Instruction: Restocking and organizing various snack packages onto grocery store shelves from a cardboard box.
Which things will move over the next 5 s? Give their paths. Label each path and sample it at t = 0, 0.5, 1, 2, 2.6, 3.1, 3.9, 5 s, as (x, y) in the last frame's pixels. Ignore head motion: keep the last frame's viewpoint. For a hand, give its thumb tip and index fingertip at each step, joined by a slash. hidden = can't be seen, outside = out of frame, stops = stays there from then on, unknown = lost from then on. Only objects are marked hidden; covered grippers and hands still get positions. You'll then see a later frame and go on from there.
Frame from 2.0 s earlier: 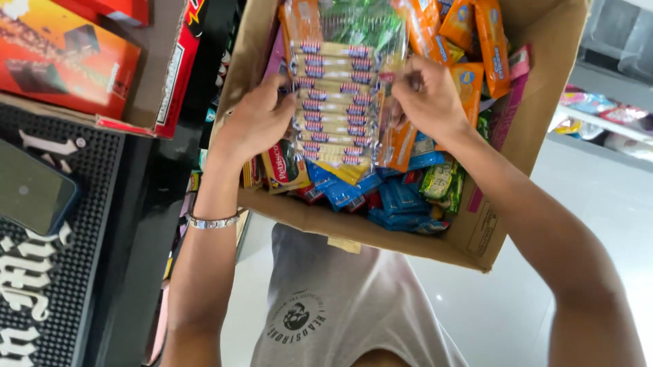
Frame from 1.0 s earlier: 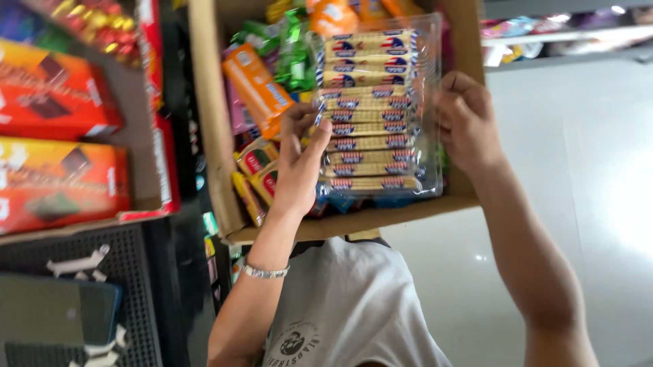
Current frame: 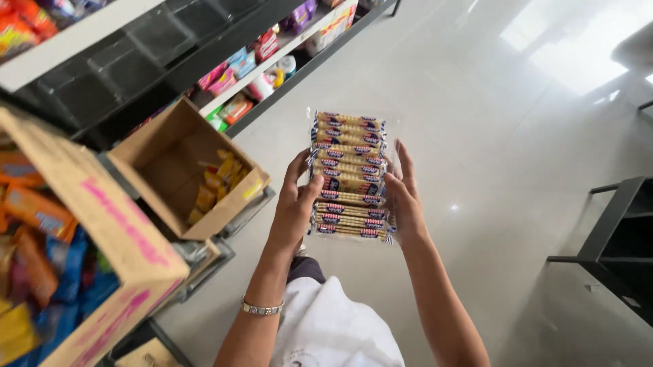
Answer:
clear tray of wrapped cracker packs: (351, 176) (411, 62) outside outside outside outside outside outside
left hand: (321, 178)/(311, 151) (389, 55)/(376, 34) (380, 3)/outside outside outside outside outside (399, 1)/(380, 8)
right hand: (388, 176)/(399, 142) (439, 58)/(449, 39) outside outside outside outside outside outside

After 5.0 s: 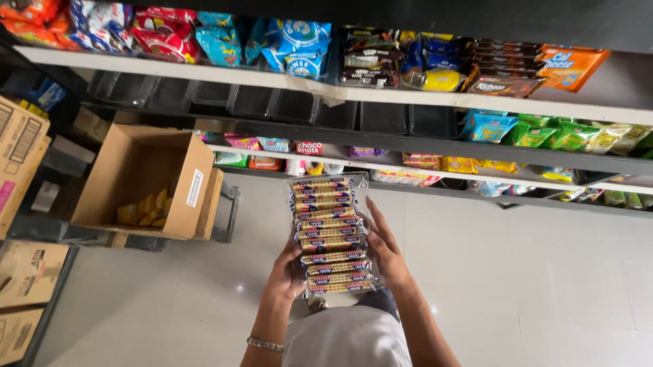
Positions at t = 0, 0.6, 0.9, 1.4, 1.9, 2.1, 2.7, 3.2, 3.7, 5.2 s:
clear tray of wrapped cracker packs: (332, 234) (325, 201) (336, 177) (339, 161) (345, 163) (345, 166) (443, 183) hidden hidden (334, 32)
clear ribbed plastic tray: outside outside outside outside (357, 24) (422, 39) (579, 19) (603, 14) (553, 9) (500, 33)
smooth clear plastic tray: outside outside outside (452, 12) (493, 19) (546, 61) outside outside (649, 11) hidden
left hand: (301, 249)/(311, 222) (292, 213)/(304, 200) (298, 191)/(309, 181) (298, 174)/(314, 169) (304, 170)/(318, 161) (308, 171)/(325, 168) (396, 192)/(403, 186) unknown
right hand: (368, 235)/(368, 201) (395, 113)/(409, 70) (365, 47)/(382, 25) (398, 33)/(401, 23) (445, 102)/(450, 93) (499, 126)/(505, 115) (633, 97)/(647, 85) outside (619, 39)/(615, 23) (347, 56)/(347, 18)

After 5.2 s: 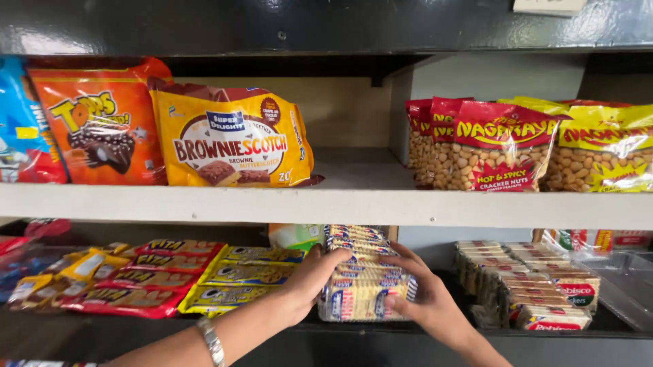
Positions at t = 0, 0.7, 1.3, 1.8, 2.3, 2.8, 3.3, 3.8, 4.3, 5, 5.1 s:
clear tray of wrapped cracker packs: (362, 273) (352, 261) (348, 250) (455, 199) stops
left hand: (346, 250)/(342, 247) (332, 252)/(333, 233) (357, 259)/(349, 239) outside unknown
right hand: (385, 303)/(381, 260) (368, 244)/(384, 227) (353, 246)/(368, 237) (354, 304)/(344, 284) outside unknown

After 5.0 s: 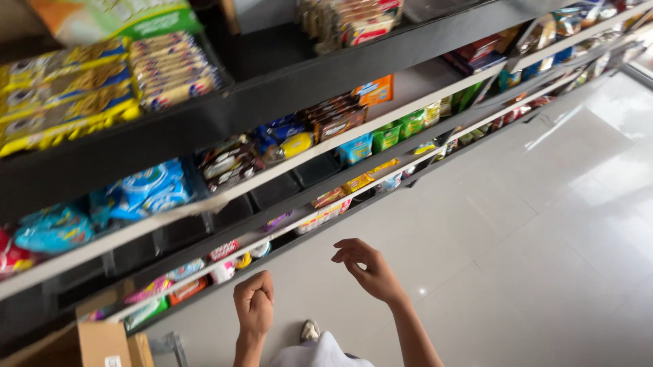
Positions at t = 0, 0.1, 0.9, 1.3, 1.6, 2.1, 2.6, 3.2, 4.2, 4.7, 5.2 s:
clear ribbed plastic tray: (434, 8) (434, 8) (434, 8) (448, 29) (446, 22) (430, 57) (394, 264) outside outside outside outside
left hand: (263, 292)/(264, 300) (282, 260)/(287, 268) (464, 84)/(467, 69) (460, 63)/(445, 61) (462, 55)/(455, 47) (433, 106)/(393, 105) (422, 303)/(383, 311) outside outside outside outside
right hand: (345, 258)/(335, 246) (355, 244)/(347, 233) (493, 81)/(486, 79) (485, 52)/(482, 37) (473, 49)/(468, 38) (478, 101)/(477, 95) (439, 251)/(437, 261) outside outside outside outside

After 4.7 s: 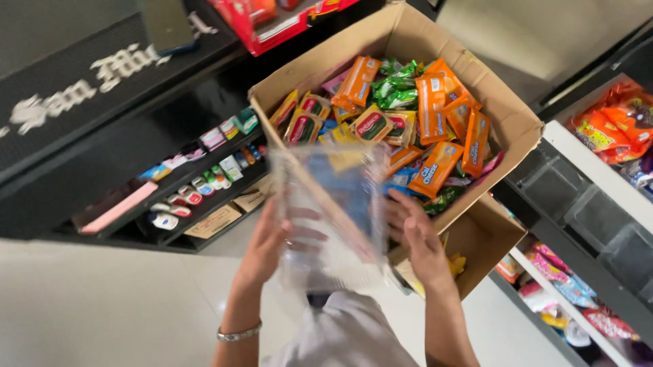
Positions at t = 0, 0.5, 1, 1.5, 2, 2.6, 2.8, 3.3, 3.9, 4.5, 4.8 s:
clear ribbed plastic tray: (330, 216) (316, 109) (311, 115) (313, 104) (322, 110) (325, 117) (322, 111) (334, 109) (330, 103) (318, 110) (266, 85)
orange Cal Cheese wafer pack: (400, 160) (400, 160) (359, 180) (356, 128) (283, 132) (301, 126) (299, 125) (311, 110) (307, 96) (284, 112) (224, 89)
orange Cal Cheese wafer pack: (436, 168) (436, 168) (436, 168) (436, 168) (436, 168) (436, 168) (436, 168) (436, 168) (436, 168) (420, 171) (430, 170)
left hand: (290, 224)/(292, 188) (289, 104)/(289, 72) (294, 109)/(295, 86) (287, 91)/(296, 89) (292, 91)/(308, 93) (295, 97)/(307, 101) (293, 92)/(306, 97) (301, 104)/(309, 102) (294, 103)/(303, 100) (288, 111)/(297, 100) (226, 88)/(241, 72)
right hand: (411, 223)/(396, 196) (386, 199)/(397, 179) (373, 183)/(369, 172) (371, 152)/(377, 140) (303, 150)/(304, 132) (318, 135)/(321, 121) (310, 136)/(321, 122) (294, 124)/(316, 98) (296, 124)/(317, 102) (382, 179)/(413, 169) (402, 194)/(410, 165)

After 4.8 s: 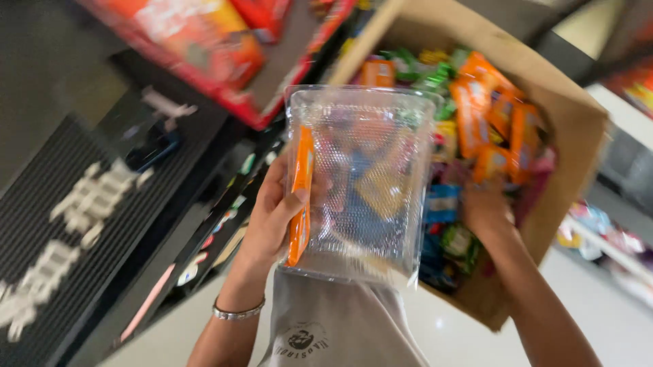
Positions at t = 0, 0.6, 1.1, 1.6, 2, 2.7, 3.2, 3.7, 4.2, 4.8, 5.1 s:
clear ribbed plastic tray: (357, 183) (68, 246) (37, 306) outside outside outside hidden hidden hidden hidden hidden
orange Cal Cheese wafer pack: (300, 196) (19, 282) (11, 337) outside outside outside hidden hidden hidden hidden hidden
orange Cal Cheese wafer pack: (491, 169) (450, 173) (38, 304) outside outside outside hidden hidden hidden hidden hidden
orange Cal Cheese wafer pack: (470, 117) (470, 117) (470, 117) (470, 117) (470, 117) (470, 117) (470, 117) (441, 179) (446, 180) (421, 180) (393, 173)
orange Cal Cheese wafer pack: (523, 143) (523, 143) (523, 143) (523, 143) (523, 143) (523, 143) (523, 143) (523, 143) (518, 166) (492, 188) (443, 182)
left hand: (299, 190)/(298, 155) (16, 274)/(26, 243) (31, 310)/(12, 298) (11, 326)/outside outside (65, 360)/outside (402, 289)/(417, 290) (449, 208)/(453, 200) (456, 201)/(467, 165) (462, 170)/(461, 169) (443, 170)/(435, 166)
right hand: (467, 203)/(467, 169) (426, 195)/(425, 163) (92, 322)/(65, 284) outside/(39, 317) outside/(51, 319) (176, 297)/(123, 287) (461, 316)/(443, 320) (483, 230)/(491, 217) (482, 188)/(513, 169) (462, 206)/(483, 178) (480, 178)/(501, 140)

